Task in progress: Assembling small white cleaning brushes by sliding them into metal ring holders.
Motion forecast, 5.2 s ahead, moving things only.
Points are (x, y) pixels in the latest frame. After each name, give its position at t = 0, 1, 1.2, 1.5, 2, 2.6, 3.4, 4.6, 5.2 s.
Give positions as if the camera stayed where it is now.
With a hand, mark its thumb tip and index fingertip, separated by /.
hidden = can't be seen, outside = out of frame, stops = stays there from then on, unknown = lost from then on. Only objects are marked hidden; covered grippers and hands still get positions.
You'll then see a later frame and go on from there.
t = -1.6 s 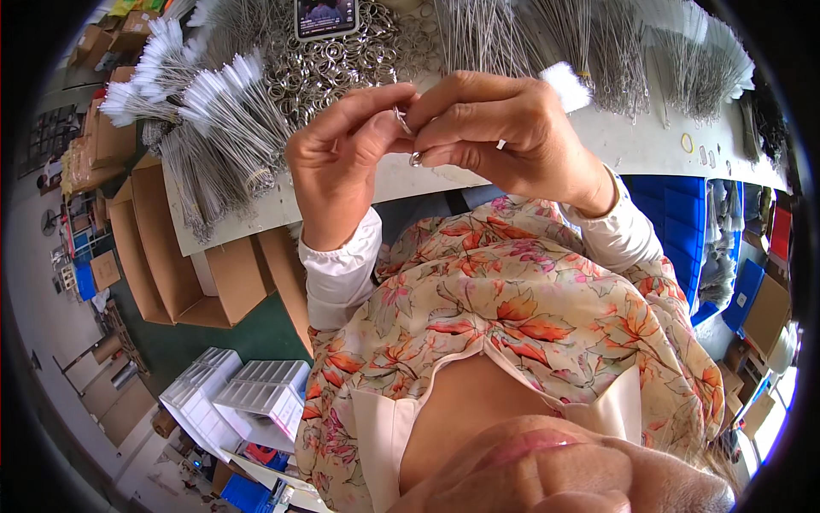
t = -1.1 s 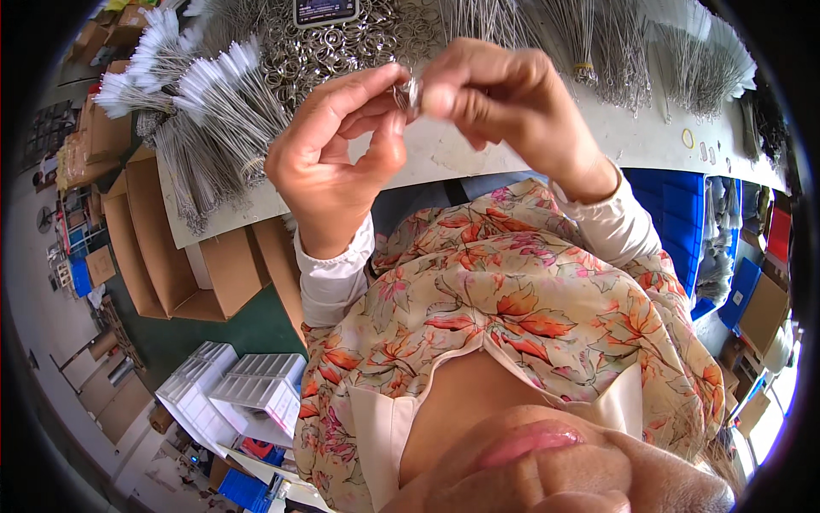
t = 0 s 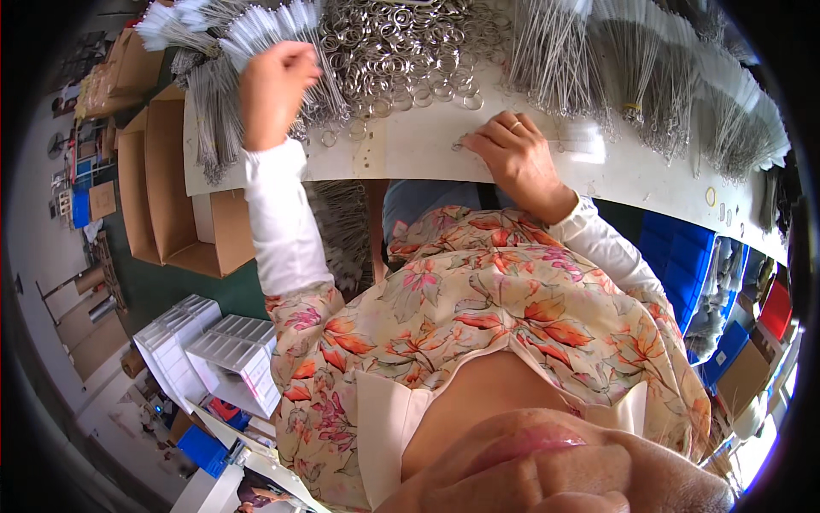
bunch of white wire brushes: hidden hidden outside (671, 16) (685, 52) (734, 118) (582, 73) (555, 170) (680, 206)
left hand: (315, 56)/(316, 54) (192, 103)/(196, 110) (243, 96)/(233, 108) (219, 112)/(220, 118) (194, 109)/(197, 108) (184, 124)/(196, 112) (527, 97)/(548, 64) (546, 212)/(556, 138) (438, 127)/(424, 123)
right hand: (481, 151)/(470, 139) (574, 14)/(572, 16) (651, 3)/outside (741, 80)/(730, 71) (674, 50)/(675, 56) (737, 111)/(736, 112) (574, 91)/(560, 53) (546, 176)/(534, 176) (635, 178)/(632, 170)

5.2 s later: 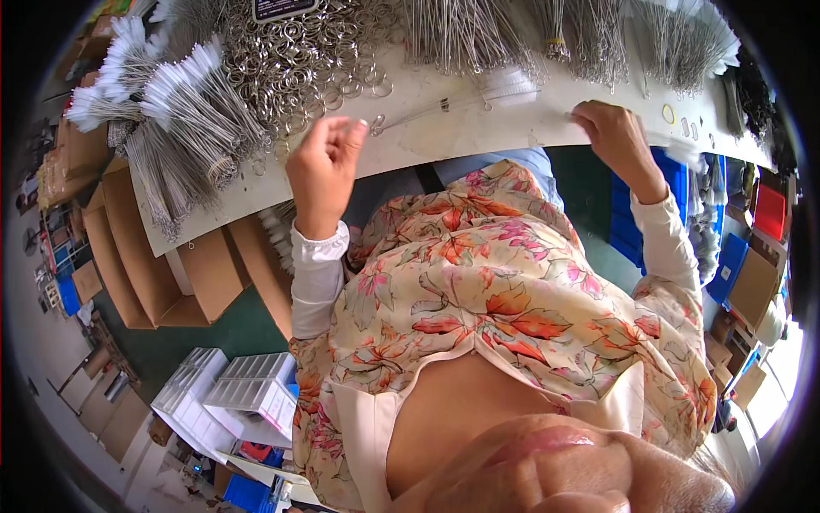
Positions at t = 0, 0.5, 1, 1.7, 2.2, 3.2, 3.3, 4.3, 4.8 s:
metal ring holder: (377, 124) (365, 121) (374, 105) (348, 78) (353, 93) (304, 102) (290, 100) hidden hidden
bunch of white wire brushes: (464, 101) (512, 112) (433, 139) (369, 88) (374, 94) (348, 159) (341, 163) (299, 272) hidden
bunch of white wire brushes: (641, 139) (425, 140) (414, 93) (378, 82) (383, 87) (340, 114) (330, 115) (300, 272) hidden
left hand: (361, 122)/(349, 122) (347, 120)/(353, 112) (367, 117)/(360, 77) (335, 81)/(338, 33) (345, 80)/(352, 60) (263, 97)/(298, 72) (242, 99)/(284, 68) (330, 244)/(329, 242) (258, 242)/(261, 225)
right hand: (585, 121)/(580, 114) (421, 137)/(421, 131) (424, 106)/(413, 116) (387, 90)/(382, 84) (402, 91)/(394, 90) (363, 116)/(353, 113) (356, 118)/(346, 115) (375, 167)/(374, 163) (363, 166)/(363, 164)

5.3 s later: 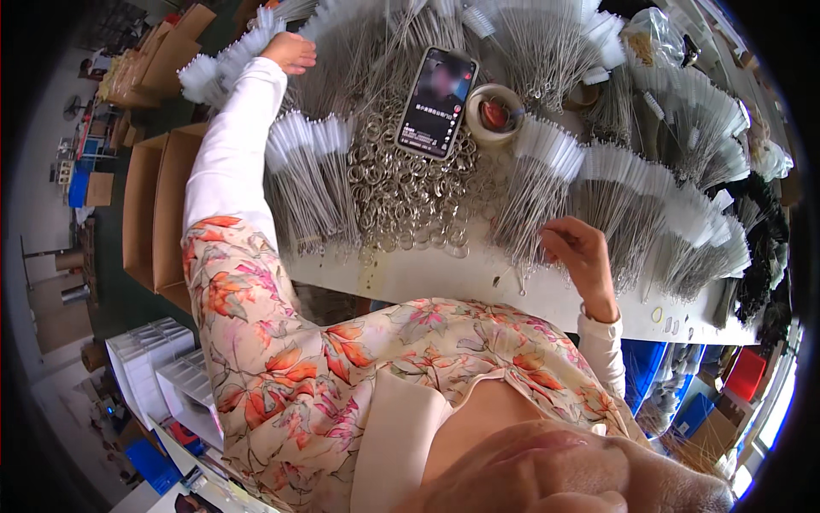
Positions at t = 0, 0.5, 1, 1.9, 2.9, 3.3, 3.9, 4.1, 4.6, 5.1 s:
bunch of white wire brushes: hidden hidden (487, 36) (648, 116) (579, 177) (530, 217) (497, 276) (559, 270) (553, 310) (617, 297)
left hand: (318, 45)/(316, 48) (357, 12)/(350, 18) outside/(314, 1) outside (335, 200)/(370, 202) (502, 244)/(519, 246) (523, 287)/(530, 280) (531, 307)/(548, 301) (497, 318)/(505, 303) (450, 248)/(463, 245)
right hand: (545, 238)/(541, 234) (564, 170)/(562, 166) (502, 46)/(509, 49) (660, 126)/(664, 131) (674, 111)/(683, 121) (520, 265)/(512, 262) (557, 272)/(531, 261) (587, 265)/(575, 260) (510, 317)/(509, 313) (538, 301)/(537, 297)

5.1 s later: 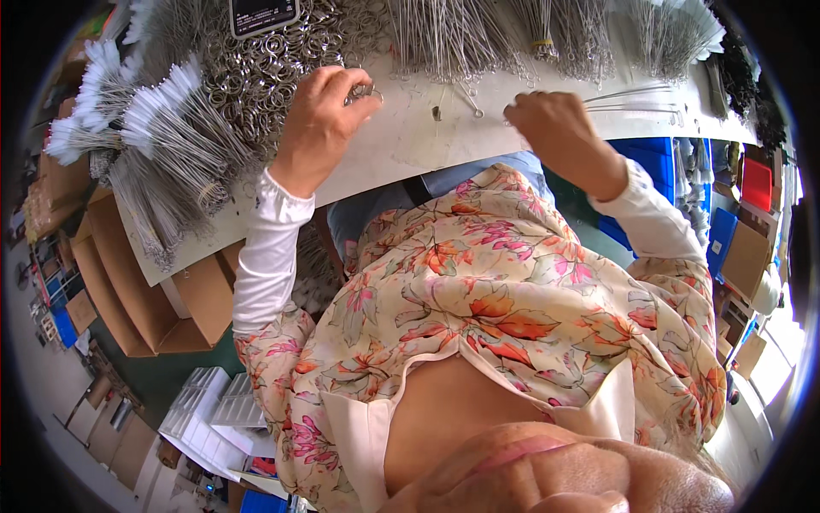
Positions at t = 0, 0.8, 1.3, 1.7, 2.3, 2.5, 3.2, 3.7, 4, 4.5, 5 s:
bunch of white wire brushes: (602, 103) (471, 113) (501, 85) (383, 85) (357, 117) (354, 117) (467, 113) stops
metal ring holder: (363, 92) (389, 94) (376, 108) (359, 106) (345, 107) (341, 108) (384, 138) stops
left hand: (365, 110)/(376, 96) (382, 86)/(394, 86) (377, 115)/(373, 81) (360, 118)/(355, 78) (323, 120)/(336, 87) (322, 118)/(334, 91) (177, 173)/(168, 179) (155, 193)/(159, 199) (141, 149)/(136, 135) (186, 148)/(190, 135) (193, 120)/(192, 127)
right hand: (509, 124)/(505, 119) (413, 114)/(408, 114) (416, 143)/(404, 129) (405, 98)/(394, 98) (366, 125)/(364, 125) (363, 129)/(360, 131) (409, 136)/(397, 129) (418, 130)/(409, 123) outside outside outside

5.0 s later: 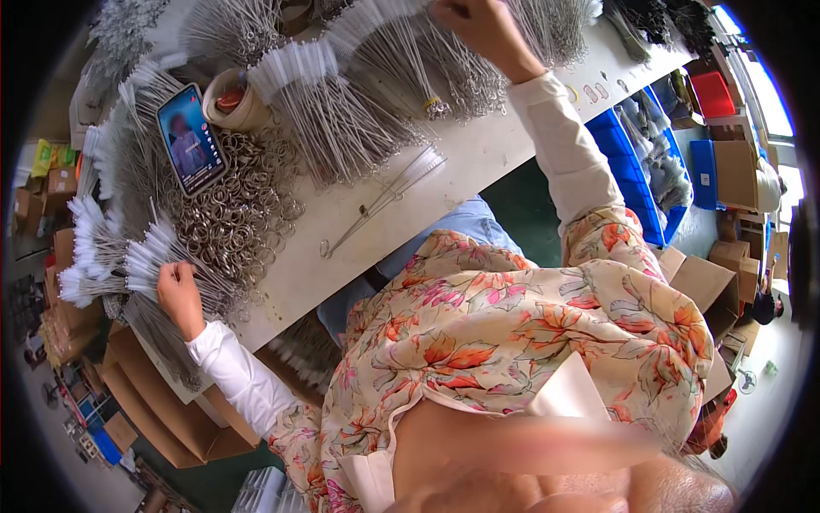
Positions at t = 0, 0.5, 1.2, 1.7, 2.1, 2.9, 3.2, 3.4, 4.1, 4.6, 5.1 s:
bunch of white wire brushes: (433, 15) (417, 16) outside outside (302, 122) (301, 146) (301, 148) (307, 150) (256, 240) (346, 132) (371, 245)
left hand: (180, 262)/(182, 268) (161, 263)/(159, 246) (181, 299)/(194, 278) (209, 289)/(222, 266) (236, 217)/(264, 191) (292, 213)/(301, 196) (293, 216)/(306, 202) (292, 214)/(307, 200) (289, 193)/(288, 187) (340, 225)/(255, 195) (373, 255)/(349, 246)
right hand: (440, 8)/(445, 11) (424, 22)/(435, 21) outside outside (293, 96)/(275, 122) (270, 187)/(285, 181) (272, 195)/(283, 181) (279, 195)/(291, 177) (329, 152)/(299, 122) (356, 129)/(344, 142) (371, 246)/(367, 249)

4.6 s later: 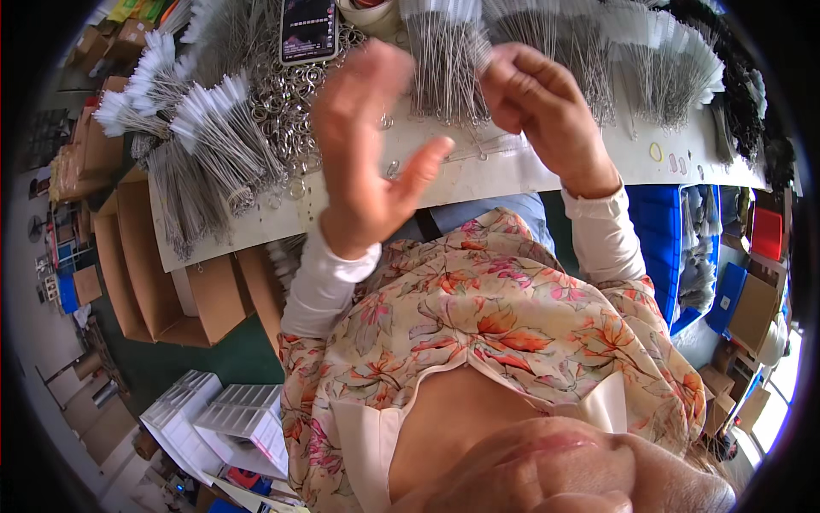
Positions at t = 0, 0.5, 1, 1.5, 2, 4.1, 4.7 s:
bunch of white wire brushes: (477, 155) (477, 155) (477, 155) (488, 157) (453, 186) (409, 159) (394, 176)
metal ring holder: (392, 169) (392, 169) (392, 169) (386, 170) (379, 186) (366, 110) (366, 113)
bunch of white wire brushes: (489, 67) (466, 174) (609, 173) (479, 168) (451, 193) (395, 129) (384, 128)
left hand: (450, 139)/(403, 59) (464, 184)/(449, 162) (376, 170)/(366, 165) (382, 170)/(382, 165) (374, 192)/(381, 172) (334, 102)/(354, 89) (344, 101)/(355, 80)
right hand: (501, 69)/(481, 75) (465, 175)/(455, 178) (569, 160)/(569, 159) (415, 185)/(417, 175) (417, 199)/(413, 197) (400, 122)/(385, 115) (391, 126)/(379, 124)

